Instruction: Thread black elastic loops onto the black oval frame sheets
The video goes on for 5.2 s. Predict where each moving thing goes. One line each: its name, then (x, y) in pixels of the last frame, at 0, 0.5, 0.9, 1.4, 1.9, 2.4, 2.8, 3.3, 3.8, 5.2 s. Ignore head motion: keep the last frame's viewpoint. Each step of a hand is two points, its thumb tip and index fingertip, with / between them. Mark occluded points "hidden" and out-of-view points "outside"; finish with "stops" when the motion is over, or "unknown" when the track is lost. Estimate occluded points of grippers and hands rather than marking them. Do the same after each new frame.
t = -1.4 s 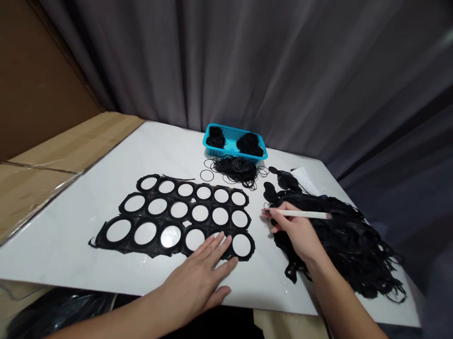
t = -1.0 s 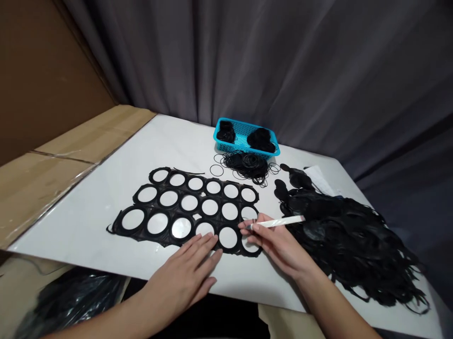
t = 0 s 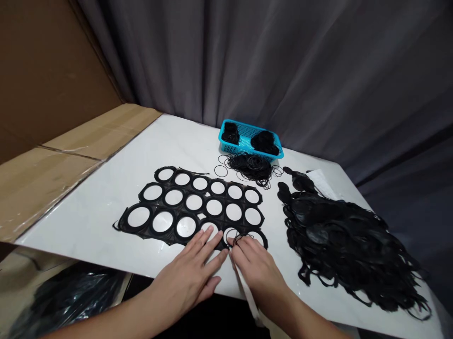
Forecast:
white pen-like pick tool: (248, 292) (291, 199) (274, 187) (268, 182) (242, 181) (232, 187) (234, 188) (261, 168) (244, 185) (265, 176)
bunch of thin black elastic loops: (234, 237) (258, 207) (250, 192) (247, 195) (224, 187) (216, 187) (217, 186) (254, 166) (223, 191) (244, 187)
left hand: (215, 272)/(229, 253) (209, 273)/(227, 250) (202, 220)/(210, 205) (204, 213)/(211, 203) (207, 214)/(212, 198) (206, 215)/(213, 199) (206, 216)/(213, 199) (205, 217)/(212, 199) (202, 226)/(207, 205) (197, 242)/(207, 220)
right hand: (240, 249)/(230, 249) (265, 196)/(272, 204) (247, 186)/(251, 192) (244, 188)/(252, 193) (224, 182)/(233, 188) (214, 189)/(222, 194) (215, 190)/(222, 195) (250, 165)/(251, 171) (222, 187)/(231, 193) (244, 176)/(250, 183)

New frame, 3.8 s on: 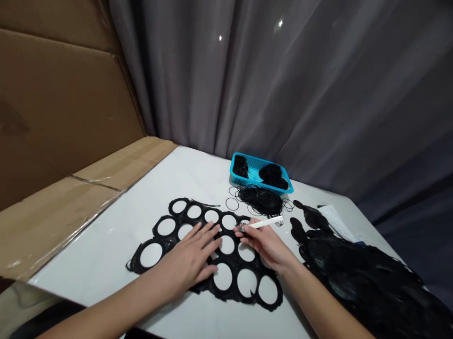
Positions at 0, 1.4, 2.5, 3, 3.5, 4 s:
white pen-like pick tool: (264, 223) (284, 213) (253, 289) (251, 303) (282, 215) (231, 255)
bunch of thin black elastic loops: (241, 228) (262, 223) (228, 275) (228, 275) (257, 222) (207, 269)
left hand: (219, 266)/(225, 241) (213, 285)/(224, 259) (213, 326)/(221, 299) (211, 325)/(222, 296) (206, 330)/(221, 304) (185, 321)/(196, 291)
right hand: (242, 224)/(249, 230) (262, 211)/(268, 220) (231, 289)/(237, 300) (230, 296)/(229, 306) (257, 216)/(265, 224) (208, 265)/(217, 271)

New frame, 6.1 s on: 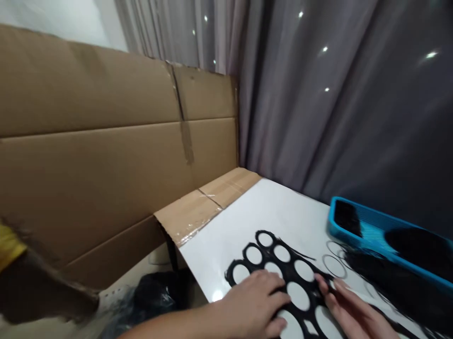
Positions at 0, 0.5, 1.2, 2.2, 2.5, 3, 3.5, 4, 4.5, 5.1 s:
white pen-like pick tool: (361, 289) (351, 296) (333, 319) (338, 273) (332, 276) (353, 264) (377, 261) (303, 251) (290, 275) (307, 229)
bunch of thin black elastic loops: (315, 280) (308, 286) (316, 284) (309, 261) (306, 261) (334, 253) (334, 254) (295, 245) (288, 246) (283, 233)
black frame sheet with oval holes: (297, 303) (297, 303) (297, 303) (304, 309) (304, 310) (305, 311) (305, 306) (299, 306) (300, 307) (297, 300)
left hand: (290, 327)/(292, 299) (284, 318)/(293, 299) (282, 307)/(295, 300) (297, 301)/(298, 272) (295, 301)/(299, 272) (295, 304)/(299, 274) unknown
right hand: (331, 285)/(326, 277) (309, 282)/(318, 294) (302, 301)/(301, 310) (308, 263)/(312, 274) (308, 265)/(310, 274) (341, 258)/(339, 265) (330, 247)/(342, 254) (284, 249)/(289, 257) (286, 254)/(283, 260) (279, 225)/(288, 233)

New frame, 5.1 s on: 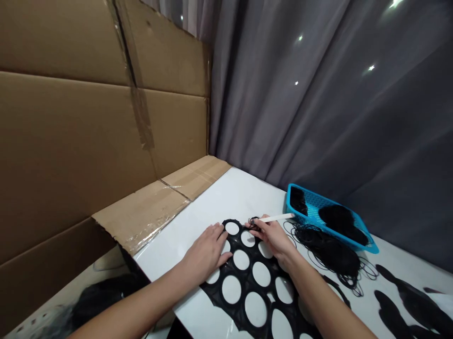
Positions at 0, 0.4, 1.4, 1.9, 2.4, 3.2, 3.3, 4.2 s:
white pen-like pick tool: (274, 218) (251, 228) (288, 213) (277, 223) (267, 228) (249, 247) (248, 248) (236, 281)
bunch of thin black elastic loops: (253, 224) (238, 227) (265, 218) (256, 224) (242, 235) (233, 242) (231, 242) (225, 248)
black frame sheet with oval holes: (264, 285) (263, 285) (264, 287) (267, 287) (270, 292) stops
left hand: (233, 254)/(231, 234) (232, 254)/(231, 235) (225, 248)/(228, 235) (221, 240)/(226, 236) (238, 238)/(245, 219) (220, 279)/(226, 259) (219, 282)/(225, 259) (218, 279)/(224, 259)
right hand: (250, 218)/(257, 224) (234, 229)/(239, 236) (266, 209)/(271, 216) (257, 220)/(262, 226) (246, 234)/(251, 239) (230, 247)/(237, 256) (228, 251)/(235, 259) (230, 257)/(226, 266)

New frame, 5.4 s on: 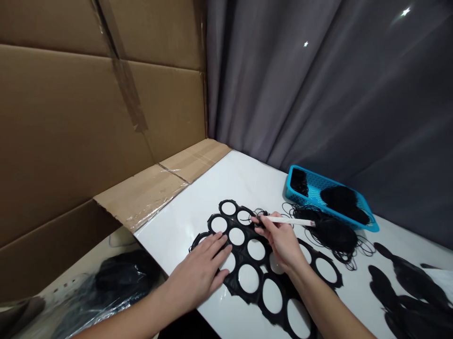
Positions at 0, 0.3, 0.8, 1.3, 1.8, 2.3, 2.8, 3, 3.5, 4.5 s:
white pen-like pick tool: (289, 220) (262, 242) (253, 272) (294, 212) (259, 252) (252, 274) (269, 230) (282, 215) (229, 244) (211, 293)
bunch of thin black elastic loops: (259, 218) (241, 234) (239, 235) (267, 215) (233, 259) (229, 262) (264, 215) (256, 219) (210, 244) (206, 244)
left hand: (226, 270)/(233, 248) (227, 269)/(234, 248) (226, 266)/(234, 248) (223, 262)/(231, 243) (213, 298)/(224, 276) (210, 302)/(223, 280) (210, 300)/(223, 281) (209, 301)/(222, 280) (196, 285)/(205, 263) (195, 280)/(203, 264)
right hand: (256, 216)/(262, 224) (241, 241)/(250, 250) (242, 246)/(241, 255) (267, 210)/(277, 220) (236, 256)/(246, 264) (231, 270)/(237, 283) (260, 230)/(260, 239) (257, 214)/(264, 223) (211, 248)/(219, 257) (213, 258)/(205, 265)

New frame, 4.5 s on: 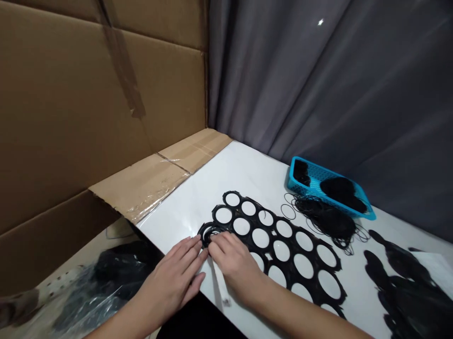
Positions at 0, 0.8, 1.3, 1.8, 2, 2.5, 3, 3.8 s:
white pen-like pick tool: (220, 281) (358, 255) (356, 251) (369, 261) (373, 261) (380, 262) (384, 325) (353, 235)
bunch of thin black elastic loops: (212, 234) (314, 252) (319, 241) (323, 244) (323, 245) (324, 250) (322, 250) (309, 232)
left hand: (202, 269)/(210, 253) (330, 289)/(344, 241) (321, 234)/(309, 218) (323, 237)/(310, 220) (325, 237)/(312, 219) (324, 237)/(310, 220) (299, 227)/(311, 230) (266, 160)/(250, 135)
right hand: (220, 247)/(212, 253) (329, 258)/(332, 263) (342, 253)/(336, 257) (346, 261)/(343, 265) (344, 262)/(342, 266) (346, 258)/(347, 266) (344, 277)/(329, 279) (321, 230)/(324, 240)

